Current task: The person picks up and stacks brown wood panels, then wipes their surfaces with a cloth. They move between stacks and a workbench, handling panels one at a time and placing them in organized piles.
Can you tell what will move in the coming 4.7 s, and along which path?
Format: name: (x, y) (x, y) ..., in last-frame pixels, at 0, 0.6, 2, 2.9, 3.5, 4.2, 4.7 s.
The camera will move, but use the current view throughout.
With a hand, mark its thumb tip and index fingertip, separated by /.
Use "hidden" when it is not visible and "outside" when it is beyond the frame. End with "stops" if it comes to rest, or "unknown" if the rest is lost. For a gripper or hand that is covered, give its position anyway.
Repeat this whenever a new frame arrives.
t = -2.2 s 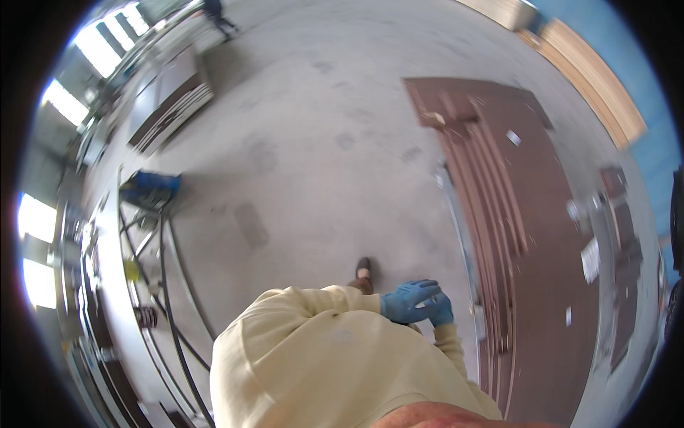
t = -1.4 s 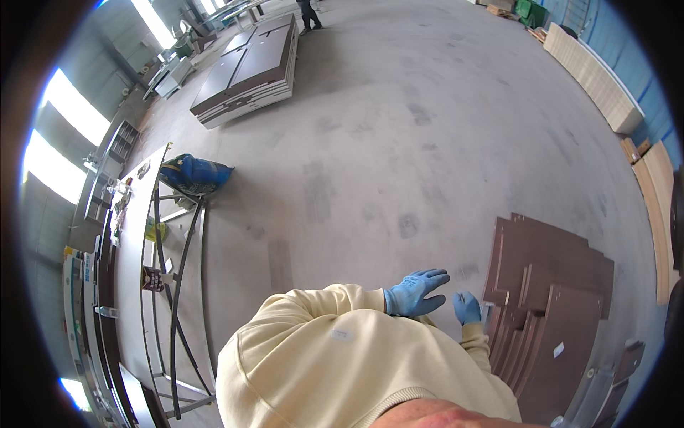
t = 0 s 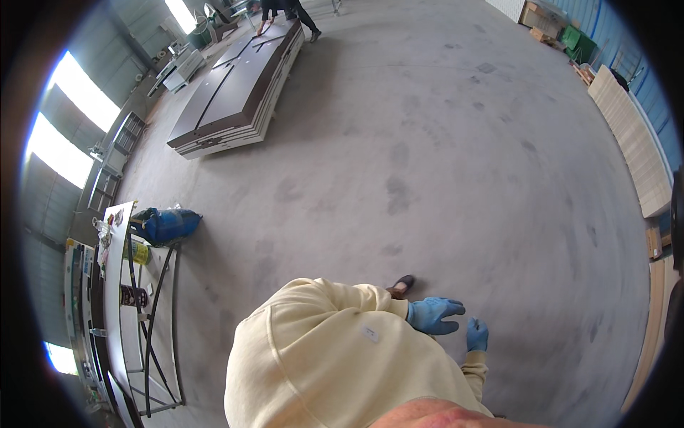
left hand: (454, 326)/(463, 310) (548, 284)/(552, 279) outside unknown
right hand: (472, 319)/(471, 326) (518, 313)/(513, 317) outside outside outside outside outside

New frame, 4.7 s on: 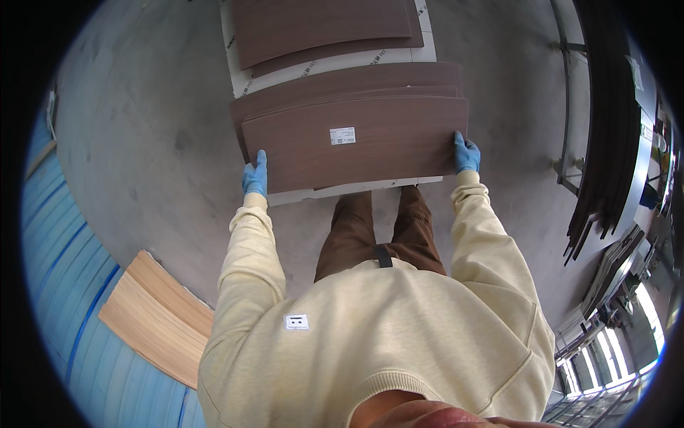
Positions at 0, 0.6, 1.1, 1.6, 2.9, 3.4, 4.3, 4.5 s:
bunch of narrow brown wood panels with white label: (356, 141) (346, 147) (370, 186) (416, 208) (391, 176) (375, 174) (370, 179) (364, 196)
left hand: (261, 150)/(256, 164) (246, 148)/(244, 164) (250, 158)/(248, 171) (310, 145)/(294, 147) (268, 181)/(267, 194) (270, 188)/(261, 196) (261, 168)/(273, 176) (258, 164)/(262, 173)
right hand: (457, 131)/(457, 143) (456, 140)/(459, 153) (483, 203)/(470, 210) (483, 251)/(470, 253) (494, 170)/(483, 180) (481, 159)/(479, 167) (474, 151)/(468, 156) (469, 185)/(459, 187)

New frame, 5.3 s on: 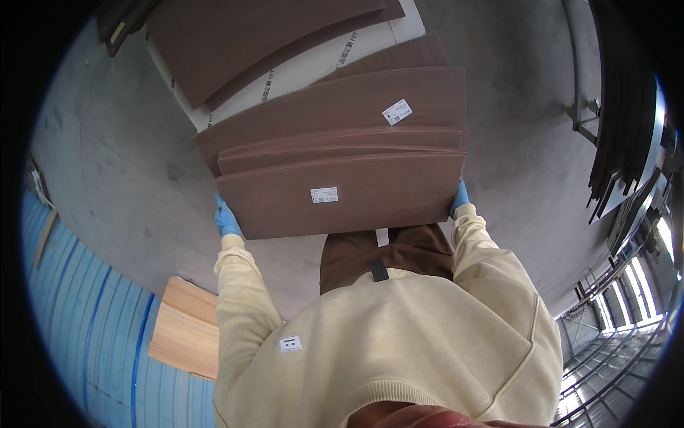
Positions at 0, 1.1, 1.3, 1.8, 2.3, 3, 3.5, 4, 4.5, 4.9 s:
bunch of narrow brown wood panels with white label: (340, 197) (349, 165) (362, 141) (361, 133) (359, 132) (351, 126) (263, 4) (249, 10) stops
large brown wood panel with tilted label: (337, 113) (337, 113) (337, 113) (337, 113) (337, 113) (337, 113) (337, 113) (337, 113) (326, 136) (355, 170)
left hand: (217, 195)/(230, 197) (235, 178)/(241, 180) (248, 171)/(252, 180) (227, 143)/(228, 144) (223, 147)/(231, 144) (202, 150)/(219, 142) (135, 67)/(144, 68) (114, 122)/(125, 135) (218, 174)/(228, 175) (249, 220)/(260, 213)
right hand: (457, 172)/(444, 171) (485, 116)/(469, 119) (495, 79)/(477, 85) (497, 82)/(479, 88) (493, 80)/(480, 96) (497, 62)/(482, 79) outside outside (459, 102)/(461, 102) (485, 112)/(480, 116)

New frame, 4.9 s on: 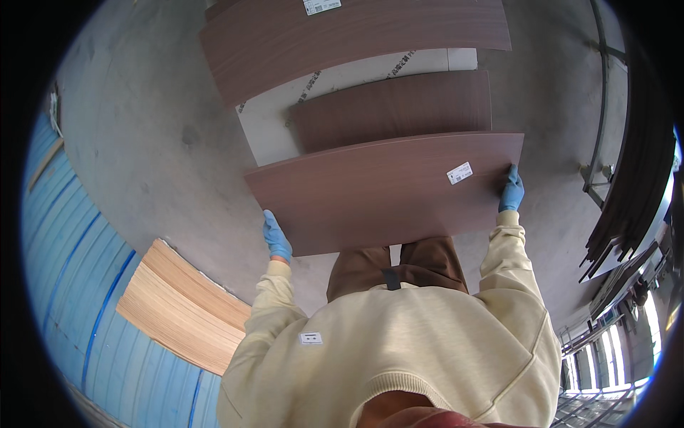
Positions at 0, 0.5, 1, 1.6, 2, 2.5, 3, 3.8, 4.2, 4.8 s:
large brown wood panel with tilted label: (385, 190) (377, 106) (367, 48) (364, 32) (364, 32) (364, 32) (364, 32) (364, 32) (364, 32) (218, 73)
short plain brown wood panel: (392, 114) (392, 114) (392, 114) (390, 143) (395, 185) (442, 227) (435, 210) (385, 188) (370, 60) (360, 38)
left hand: (264, 210)/(275, 206) (211, 153)/(216, 148) (189, 107)/(197, 104) (303, 146)/(301, 160) (298, 163)/(317, 163) (411, 176)/(399, 163) (380, 176)/(375, 166) (297, 197)/(298, 193) (253, 89)/(256, 98) (197, 97)/(211, 105)
right hand: (513, 165)/(506, 167) (535, 60)/(528, 61) (543, 28)/(541, 29) (486, 136)/(491, 142) (493, 227)/(483, 229) (497, 314)/(486, 303) (501, 283)/(497, 275) (488, 178)/(485, 177) (505, 41)/(512, 53) (508, 16)/(514, 31)

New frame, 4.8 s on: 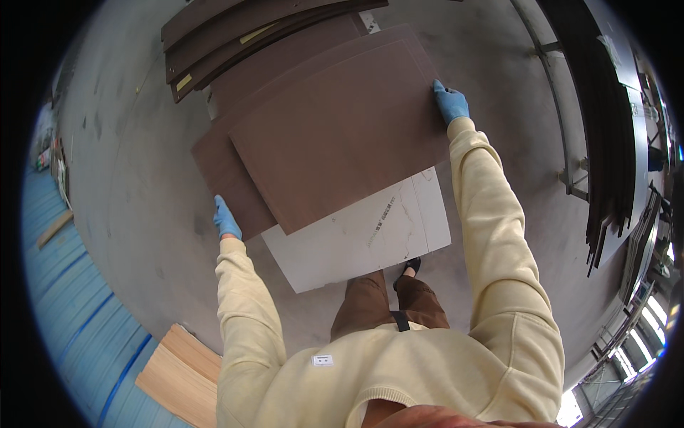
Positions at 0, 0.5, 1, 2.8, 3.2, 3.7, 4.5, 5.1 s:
large brown wood panel with tilted label: (235, 177) (282, 203) (577, 256) (642, 282) (651, 270) (663, 241) (673, 191) hidden
short plain brown wood panel: (333, 134) (407, 192) (566, 269) (623, 303) (636, 288) (651, 258) (667, 204) (671, 169)
left hand: (216, 194)/(226, 200) (241, 213)/(247, 211) (523, 223)/(499, 214) (642, 268)/(639, 265) (650, 254)/(647, 254) (659, 229)/(657, 228) (668, 181)/(666, 182) unknown
right hand: (434, 82)/(445, 90) (512, 198)/(504, 204) (571, 303)/(560, 301) (604, 335)/(599, 333) (623, 315)/(618, 314) (643, 284)/(639, 283) (666, 224)/(663, 224) (672, 188)/(670, 188)

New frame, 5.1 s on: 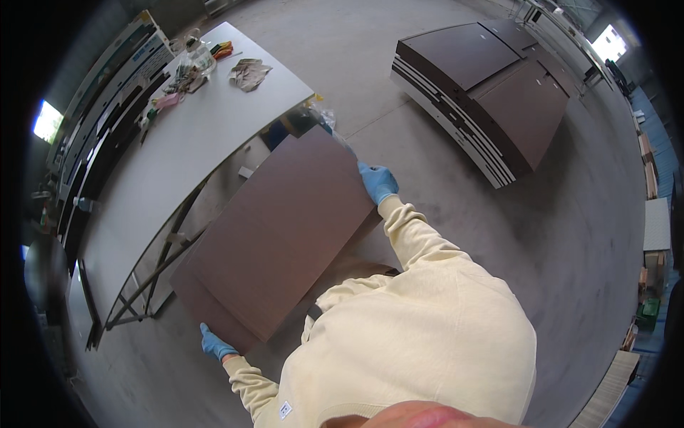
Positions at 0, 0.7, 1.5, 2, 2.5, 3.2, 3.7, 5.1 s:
large brown wood panel with tilted label: (203, 305) (144, 198) stops
short plain brown wood panel: (283, 230) (206, 163) (187, 151) stops
beige wiping cloth: (249, 74) (249, 74) (254, 70) (228, 80) (176, 149) (202, 113) (173, 182) (198, 117)
left hand: (203, 322)/(212, 326) (146, 225)/(153, 233) (128, 191)/(123, 190) (176, 187)/(158, 186) (176, 186)/(157, 191) (175, 203)/(179, 209) (196, 213)/(194, 209) (177, 203)/(184, 207)
right hand: (363, 162)/(367, 172) (256, 104)/(266, 114) (238, 81)/(242, 70) (221, 89)/(216, 83) (170, 170)/(165, 161) (191, 121)/(193, 113) (179, 198)/(167, 197) (186, 129)/(184, 123)

